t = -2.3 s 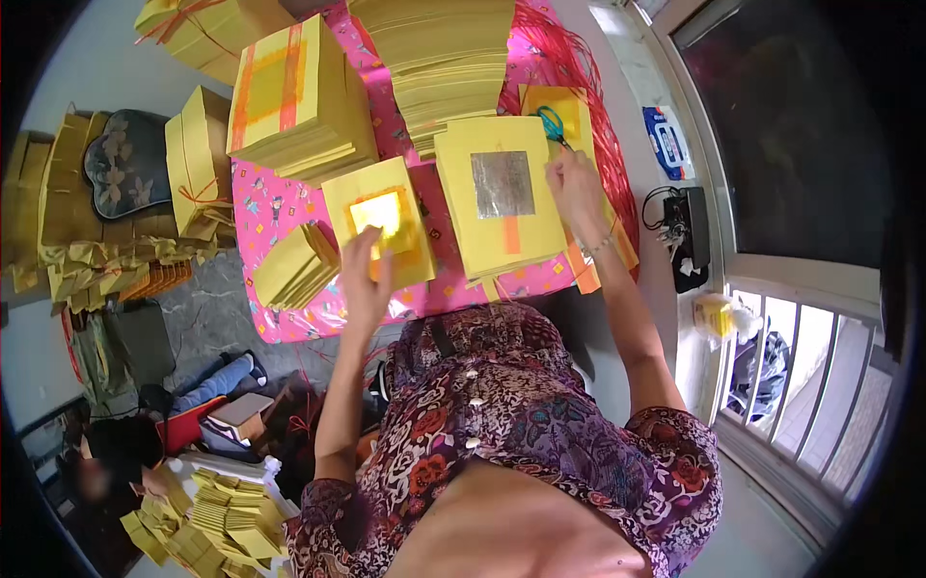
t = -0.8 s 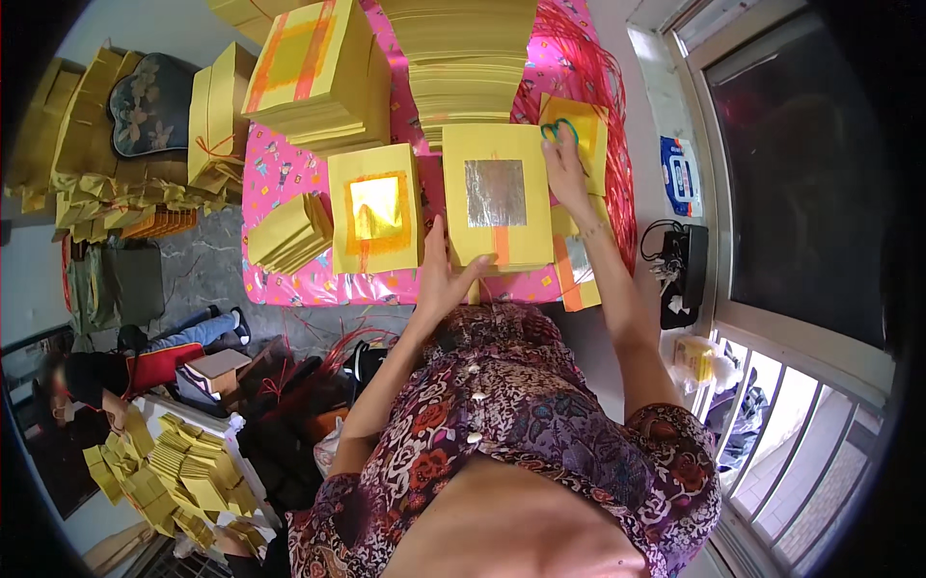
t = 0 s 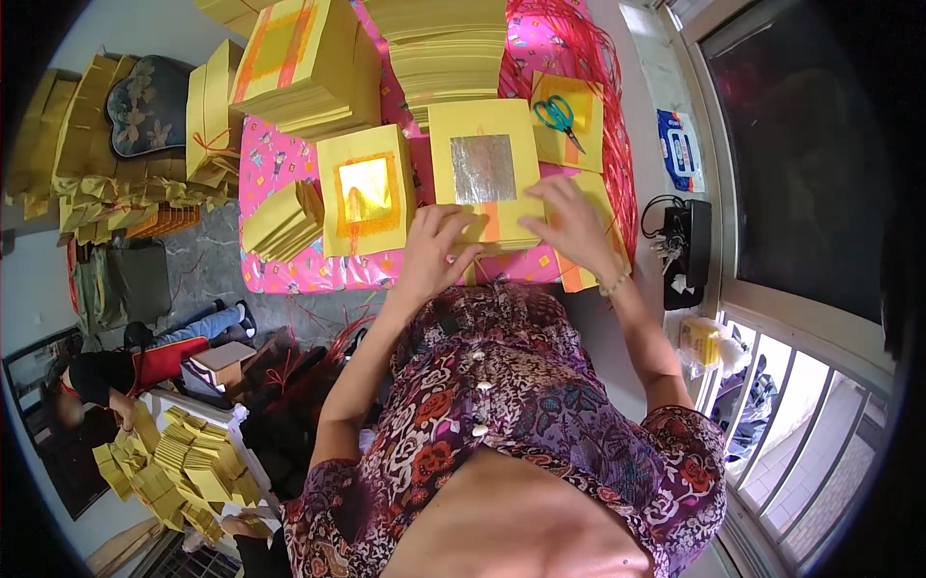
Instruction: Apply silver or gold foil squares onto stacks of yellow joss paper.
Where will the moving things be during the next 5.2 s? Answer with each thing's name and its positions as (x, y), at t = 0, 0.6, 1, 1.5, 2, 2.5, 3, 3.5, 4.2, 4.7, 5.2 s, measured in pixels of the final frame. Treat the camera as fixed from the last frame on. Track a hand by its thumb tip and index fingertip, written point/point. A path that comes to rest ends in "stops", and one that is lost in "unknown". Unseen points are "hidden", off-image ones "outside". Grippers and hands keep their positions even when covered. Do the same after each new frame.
yellow joss paper sheet with silver foil: (483, 171) (483, 169) (484, 166) (482, 147) (483, 132) stops
left hand: (475, 248)/(471, 215) (475, 235)/(472, 226) (476, 226)/(469, 223) (480, 206)/(481, 180) (504, 192)/(499, 141) (504, 183)/(496, 131) (505, 187)/(498, 135) (507, 187)/(496, 134) (512, 195)/(493, 138) unknown
right hand: (527, 216)/(534, 188) (520, 237)/(521, 225) (520, 236)/(521, 224) (519, 167)/(522, 158) (499, 113)/(499, 102) (478, 105)/(469, 101) (478, 107)/(467, 102) (477, 105)/(466, 102) (506, 138)/(510, 133) (505, 156)/(514, 154) (502, 164)/(505, 147)

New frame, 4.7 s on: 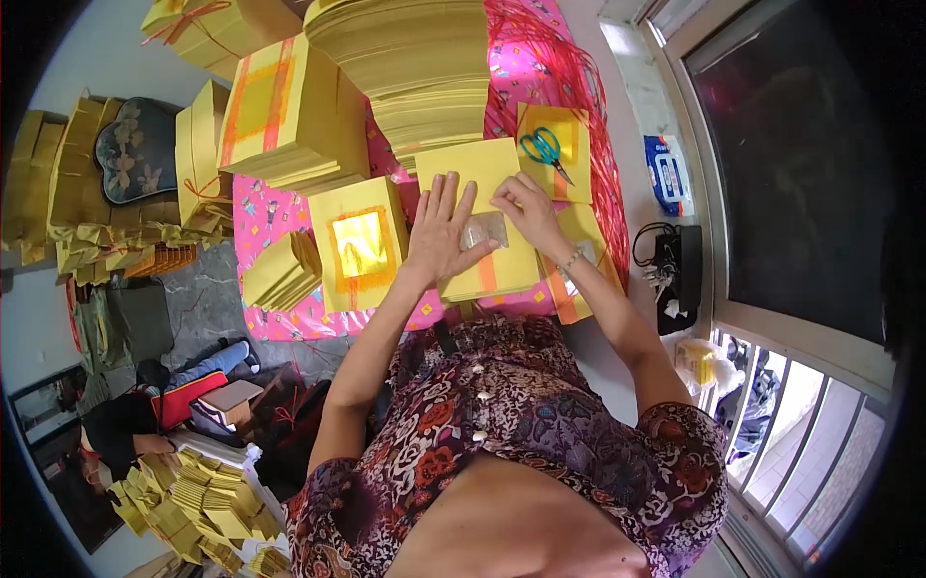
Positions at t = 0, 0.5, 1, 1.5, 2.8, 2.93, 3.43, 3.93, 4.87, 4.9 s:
yellow joss paper sheet with silver foil: (470, 179) (469, 180) (470, 165) (567, 170) (562, 236) stops
yellow joss paper sheet with silver foil: hidden hidden (480, 228) (480, 228) (475, 221) (474, 221) (473, 220) (473, 214) (468, 180) (467, 180)
right hand: (494, 201)/(503, 199) (492, 211)/(494, 193) (500, 179)/(512, 155) (594, 197)/(601, 179) (511, 282)/(515, 272) (511, 280)/(515, 273) (511, 277)/(515, 271) (508, 266)/(511, 255) (464, 153)/(460, 148) (462, 153)/(458, 148)

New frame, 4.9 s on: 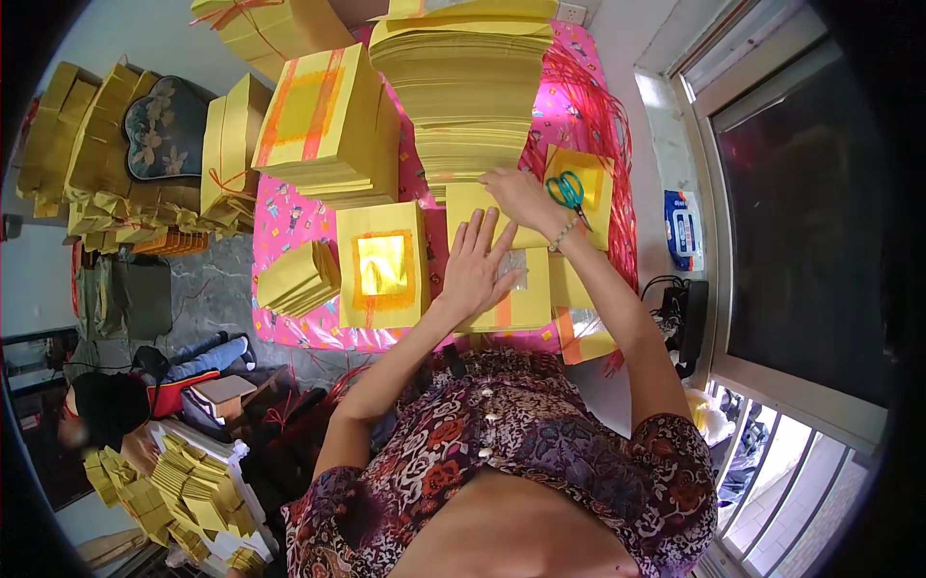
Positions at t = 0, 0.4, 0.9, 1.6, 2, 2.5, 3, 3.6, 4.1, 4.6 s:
yellow joss paper sheet with silver foil: (496, 217) (498, 215) (496, 215) (497, 217) (497, 218) (497, 218) (496, 217) (516, 199) (612, 266) (565, 273)
right hand: (491, 187)/(487, 182) (489, 184)/(484, 180) (489, 185)/(484, 182) (489, 187)/(486, 183) (511, 201)/(512, 192) (519, 244)/(530, 240) (513, 254)/(517, 234) (555, 205)/(579, 184) (636, 280)/(634, 267) (587, 286)/(595, 277)

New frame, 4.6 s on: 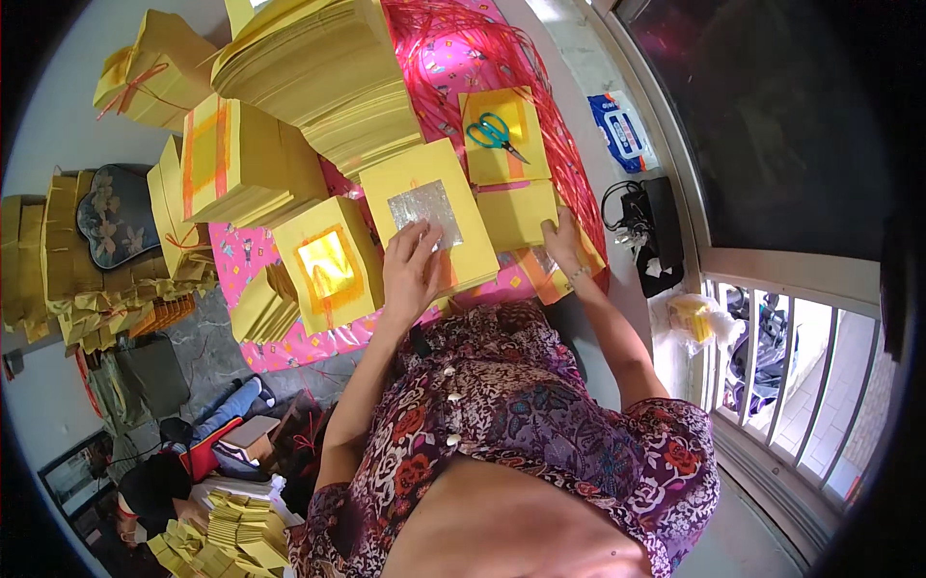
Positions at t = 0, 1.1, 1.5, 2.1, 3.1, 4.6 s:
yellow joss paper sheet with silver foil: (425, 218) (425, 218) (412, 224) (408, 223) (400, 183) (399, 183)
left hand: (435, 256)/(438, 228) (445, 285)/(435, 255) (441, 292)/(432, 272) (437, 279)/(430, 275) (460, 236)/(431, 190) (460, 232)/(430, 184)
right hand: (546, 221)/(552, 210) (544, 212)/(552, 189) (478, 279)/(472, 257) (476, 272)/(479, 265) (422, 144)/(429, 141) (403, 157)/(403, 155)

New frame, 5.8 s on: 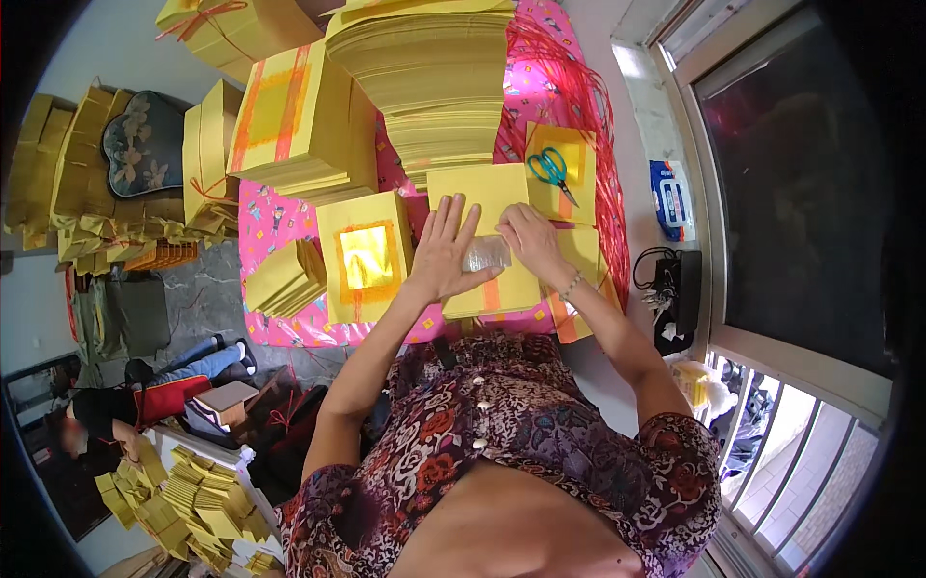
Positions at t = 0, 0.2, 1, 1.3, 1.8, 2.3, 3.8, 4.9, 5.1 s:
yellow joss paper sheet with silver foil: (479, 201) (480, 204) (548, 204) (580, 243) (560, 256) (568, 262) stops
yellow joss paper sheet with silver foil: hidden hidden (499, 249) (499, 249) (499, 249) (499, 249) (487, 236) (481, 201) (482, 200)
right hand: (500, 228)/(510, 224) (497, 235)/(501, 216) (569, 208)/(565, 191) (605, 251)/(609, 234) (583, 260)/(593, 247) (582, 253)/(589, 240) (516, 278)/(526, 272) (481, 170)/(471, 165) (481, 172)/(471, 166)

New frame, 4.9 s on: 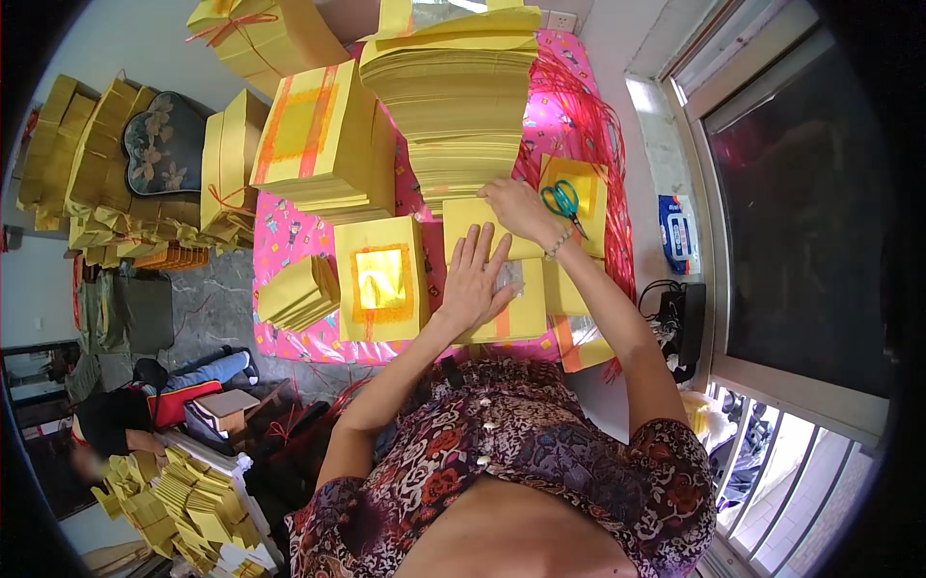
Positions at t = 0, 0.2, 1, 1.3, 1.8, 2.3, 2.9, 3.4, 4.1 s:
yellow joss paper sheet with silver foil: (492, 230) (493, 229) (493, 234) (492, 233) (492, 232) (493, 231) (506, 214) (583, 273) (562, 284)
left hand: (516, 286)/(506, 235) (516, 288)/(507, 236) (518, 292)/(506, 237) (521, 295)/(506, 238) (506, 297)/(492, 239) (504, 295)/(489, 238) (484, 244)/(498, 209) (487, 309)/(500, 284) (485, 313)/(494, 288)
right hand: (492, 199)/(483, 194) (493, 201)/(483, 195) (494, 206)/(482, 198) (508, 215)/(511, 207) (515, 256)/(523, 251) (510, 267)/(519, 251) (544, 218)/(551, 207) (609, 284)/(608, 273) (586, 295)/(596, 284)

